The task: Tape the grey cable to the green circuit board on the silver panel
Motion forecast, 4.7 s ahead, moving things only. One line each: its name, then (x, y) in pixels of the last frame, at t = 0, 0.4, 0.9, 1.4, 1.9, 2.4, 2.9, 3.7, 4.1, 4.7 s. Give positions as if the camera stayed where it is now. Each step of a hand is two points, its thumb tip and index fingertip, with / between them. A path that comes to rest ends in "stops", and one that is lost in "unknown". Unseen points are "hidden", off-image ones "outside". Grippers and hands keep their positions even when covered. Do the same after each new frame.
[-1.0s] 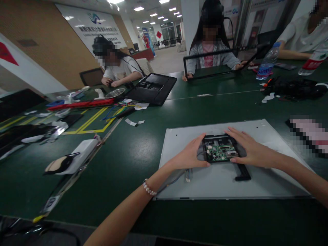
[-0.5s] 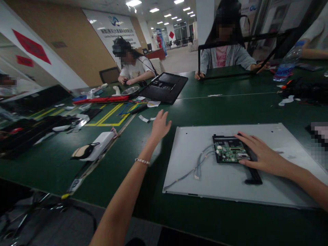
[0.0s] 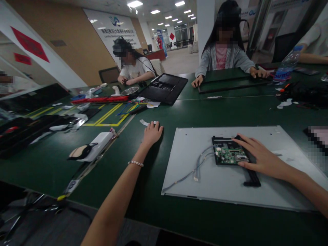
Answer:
short white tape strip: (155, 122) (162, 138) hidden hidden hidden hidden hidden (229, 135) hidden hidden
long white tape strip: (145, 123) (148, 137) (148, 140) (151, 139) stops
left hand: (162, 127)/(159, 123) (169, 146)/(165, 137) (167, 144)/(166, 139) (165, 141)/(164, 141) (164, 138)/(166, 142) (220, 135)/(223, 136) (224, 140)/(226, 140) (224, 138)/(227, 137) (225, 138)/(225, 139) (224, 136)/(224, 138)
right hand: (240, 163)/(233, 140) (240, 163)/(233, 141) (239, 163)/(234, 138) (239, 162)/(236, 135) stops

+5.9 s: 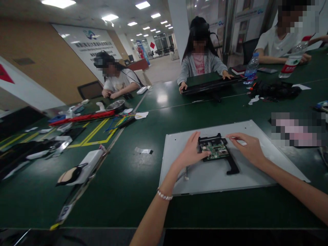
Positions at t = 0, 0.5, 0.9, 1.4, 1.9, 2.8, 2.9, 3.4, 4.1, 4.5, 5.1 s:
grey cable: (184, 171) (184, 171) (184, 171) (184, 171) (184, 171) (184, 171) (184, 171) (184, 171) (189, 165) (194, 155) (194, 155)
short white tape strip: (225, 139) (217, 133) (211, 134) stops
long white tape strip: (144, 151) (144, 151) (144, 151) (144, 151) (144, 151) (146, 151) (142, 146) (190, 152) (195, 154) (190, 156) (188, 156)
left hand: (209, 152)/(202, 133) (205, 161)/(200, 135) (206, 162)/(199, 135) (206, 162)/(200, 136) (206, 162)/(199, 135) (149, 151)/(148, 150) (149, 149)/(149, 152) (196, 165)/(198, 163) (189, 175)/(189, 162) (188, 174)/(191, 160) (188, 175)/(194, 163)
right hand: (233, 140)/(228, 137) (225, 136)/(219, 134) (218, 137)/(213, 137) (217, 138)/(212, 138) (218, 137)/(212, 136) (220, 137)/(215, 137) (220, 137)/(215, 136) (208, 158)/(198, 151) (205, 162)/(199, 164) (200, 168)/(197, 170) (199, 176)/(194, 172)

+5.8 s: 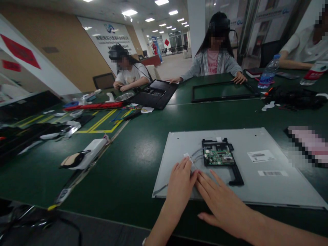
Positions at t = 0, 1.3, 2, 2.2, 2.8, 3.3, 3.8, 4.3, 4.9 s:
silver panel: (227, 164) hidden (190, 163) (183, 162) (163, 156) (151, 155) (148, 154) stops
green circuit board in black bracket: (218, 155) (218, 155) (183, 154) (177, 153) (158, 149) (147, 148) (143, 146) (146, 144) (141, 137)
grey cable: (194, 157) (194, 157) (151, 166) (144, 165) (126, 162) (115, 161) (111, 159) (112, 159) (110, 150)
short white tape strip: (219, 139) (219, 139) (190, 140) (184, 139) (167, 137) (156, 136) (152, 135) (153, 135) (147, 127)
long white tape strip: (189, 160) (189, 160) (159, 163) (151, 160) (134, 156) (124, 154) (120, 153) (121, 153) (119, 146)
left hand: (194, 171)/(193, 162) (231, 191)/(230, 172) (270, 221)/(249, 183) (252, 211)/(237, 181) (214, 194)/(209, 173) (194, 190)/(192, 168) (185, 189)/(185, 166) (154, 158)/(153, 146) (148, 141)/(146, 135)

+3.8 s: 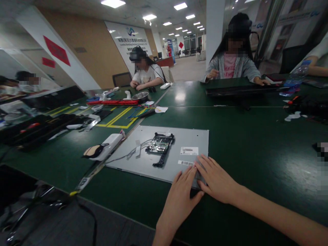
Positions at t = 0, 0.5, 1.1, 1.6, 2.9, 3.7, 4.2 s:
green circuit board in black bracket: (159, 144) (160, 142) (155, 134) stops
grey cable: (130, 153) (130, 153) (131, 144) (134, 142) stops
short white tape strip: (168, 134) (167, 134) (162, 125) stops
long white tape strip: (138, 148) (138, 148) (135, 141) (134, 141) (135, 141) (154, 121) (154, 122)
left hand: (198, 193)/(199, 169) (167, 157)/(166, 144) (162, 139)/(159, 133) (159, 137)/(157, 131) (136, 133)/(134, 131) (148, 121)/(147, 119) unknown

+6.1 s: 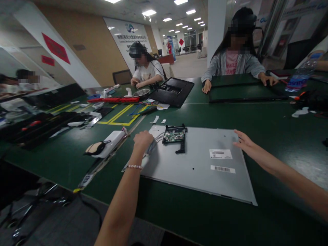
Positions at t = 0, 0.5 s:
silver panel: (192, 156) (219, 164)
green circuit board in black bracket: (174, 136) (193, 140)
grey cable: (151, 147) (166, 155)
left hand: (150, 137)/(147, 136) (167, 141)/(165, 142)
right hand: (234, 141)/(235, 131) (264, 152)/(265, 135)

